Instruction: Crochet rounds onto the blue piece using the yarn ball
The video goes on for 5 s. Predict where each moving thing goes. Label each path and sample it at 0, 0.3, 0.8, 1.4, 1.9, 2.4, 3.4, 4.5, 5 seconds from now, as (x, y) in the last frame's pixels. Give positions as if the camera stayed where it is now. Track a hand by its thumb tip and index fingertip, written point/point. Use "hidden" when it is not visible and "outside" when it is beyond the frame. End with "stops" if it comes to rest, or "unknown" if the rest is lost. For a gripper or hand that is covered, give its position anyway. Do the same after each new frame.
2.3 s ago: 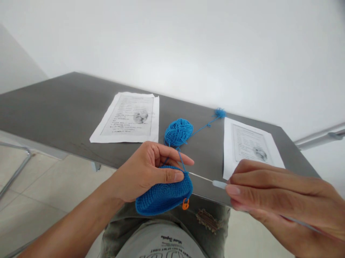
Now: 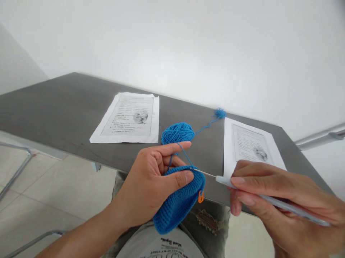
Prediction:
grey-handled crochet hook: (245, 191) (246, 196) (222, 195) (220, 205) (218, 207) (232, 211) (258, 186) (212, 193) (229, 184)
blue crocheted piece with orange stitch marker: (179, 199) (181, 195) (182, 180) (184, 202) (174, 212) (182, 200) (184, 185) (186, 184) (180, 188)
left hand: (202, 180)/(193, 143) (202, 172)/(189, 140) (197, 168)/(195, 142) (216, 171)/(199, 145) (216, 183)/(195, 146) (208, 174)/(200, 144) (204, 169)/(209, 161) (209, 159)/(201, 147) (213, 166)/(204, 150)
right hand: (235, 194)/(235, 180) (229, 194)/(227, 186) (208, 192)/(202, 182) (212, 204)/(215, 199) (229, 231)/(210, 216) (250, 244)/(218, 223) (244, 184)/(241, 176) (201, 189)/(207, 181) (219, 184)/(225, 176)

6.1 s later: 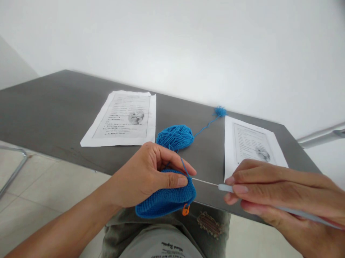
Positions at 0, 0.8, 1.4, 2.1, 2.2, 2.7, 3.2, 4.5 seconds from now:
grey-handled crochet hook: (245, 196) (212, 167) (218, 172) (229, 178) (232, 178) (240, 184) (242, 190) (211, 189)
blue crocheted piece with orange stitch marker: (167, 196) (181, 186) (183, 193) (182, 194) (181, 193) (181, 195) (180, 194) (179, 174)
left hand: (195, 181)/(199, 176) (203, 169)/(196, 165) (205, 176)/(194, 145) (205, 175)/(186, 139) (204, 173)/(185, 138) (204, 180)/(187, 141) (201, 178)/(185, 139) (190, 162)/(183, 134)
right hand: (240, 205)/(232, 197) (214, 165)/(211, 162) (218, 170)/(216, 164) (227, 180)/(224, 169) (226, 181)/(224, 169) (234, 187)/(231, 174) (229, 194)/(225, 190) (209, 193)/(197, 183)

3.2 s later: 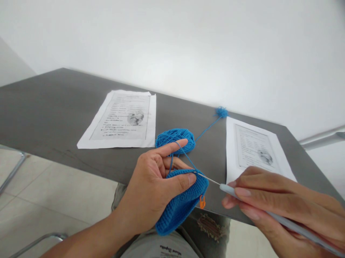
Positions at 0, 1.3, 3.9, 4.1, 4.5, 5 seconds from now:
grey-handled crochet hook: (251, 201) (216, 198) (233, 210) (228, 204) (218, 193) (220, 197)
blue crocheted piece with orange stitch marker: (182, 201) (181, 180) (171, 191) (172, 190) (180, 188) (180, 195)
left hand: (205, 185)/(187, 142) (192, 167)/(185, 137) (201, 176)/(192, 145) (198, 174)/(191, 143) (196, 172)/(190, 143) (204, 176)/(188, 142)
right hand: (235, 203)/(232, 200) (213, 203)/(200, 191) (251, 241)/(226, 220) unknown

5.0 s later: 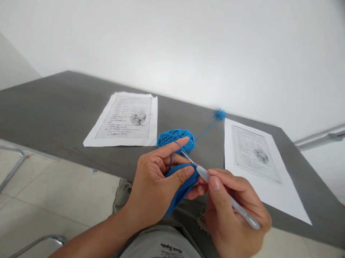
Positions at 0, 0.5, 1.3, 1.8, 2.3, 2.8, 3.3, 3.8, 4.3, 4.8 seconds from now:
grey-handled crochet hook: (217, 186) (221, 181) (244, 193) (247, 196) (250, 198) (260, 208) (250, 201) (256, 205) (257, 210) (260, 216)
blue crocheted piece with orange stitch marker: (182, 186) (181, 191) (180, 196) (179, 198) (181, 200) (182, 207) (179, 207) (178, 209) (178, 215) (177, 220)
left hand: (203, 168)/(189, 139) (198, 177)/(191, 138) (203, 176)/(191, 141) (204, 178)/(194, 143) (204, 181)/(195, 146) (210, 185)/(200, 152) (206, 185)/(197, 151) (203, 187)/(196, 151) (205, 191)/(198, 153) (206, 200)/(199, 158)
right hand: (208, 179)/(209, 177) (221, 175)/(218, 173) (236, 187)/(237, 181) (241, 191)/(242, 184) (245, 193)/(245, 188) (248, 203)/(252, 198) (245, 194)/(241, 191) (249, 197)/(246, 195) (249, 207)/(249, 200) (253, 219)/(255, 211)

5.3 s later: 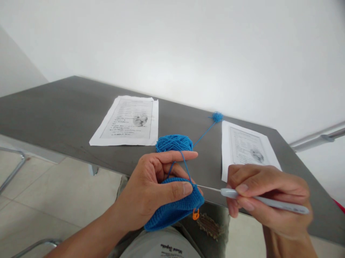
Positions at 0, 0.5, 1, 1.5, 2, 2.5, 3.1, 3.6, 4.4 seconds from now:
grey-handled crochet hook: (246, 196) (248, 196) (230, 189) (224, 182) (215, 181) (218, 179) (217, 178) (216, 177) (203, 195)
blue crocheted piece with orange stitch marker: (175, 205) (173, 208) (169, 209) (173, 202) (178, 200) (181, 196) (182, 194) (180, 195) (180, 182)
left hand: (200, 188)/(197, 155) (203, 194)/(200, 162) (199, 192)/(200, 164) (198, 181)/(196, 154) (201, 181)/(195, 151) (198, 182)/(190, 143) (194, 179)/(185, 138) (194, 183)/(184, 136) (194, 159)/(175, 131)
right hand: (240, 199)/(241, 192) (240, 201)/(238, 192) (230, 192)/(225, 184) (223, 182)/(224, 177) (213, 177)/(214, 176) (219, 176)/(217, 174) (216, 178)/(216, 171) (218, 173)/(213, 170) (188, 194)/(200, 180)

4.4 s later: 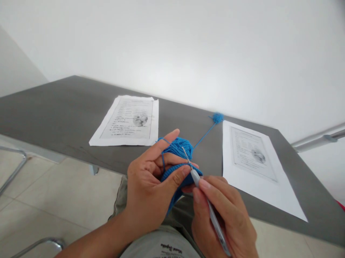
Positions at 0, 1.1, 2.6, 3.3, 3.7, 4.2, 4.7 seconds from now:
grey-handled crochet hook: (204, 197) (237, 192) (214, 176) (224, 184) (246, 193) (244, 203) (218, 196)
blue crocheted piece with orange stitch marker: (180, 183) (170, 198) (178, 198) (178, 209) (177, 210) (180, 202) (184, 192)
left hand: (195, 161)/(175, 131) (198, 178)/(194, 147) (201, 177)/(191, 149) (207, 187)/(189, 148) (207, 190)/(191, 148) (200, 179)/(187, 142) (201, 180)/(192, 144)
right hand: (188, 196)/(201, 183) (230, 200)/(229, 187) (216, 171)/(208, 169) (222, 188)/(219, 176) (232, 198)/(230, 185) (226, 205)/(217, 194) (204, 192)/(198, 183)

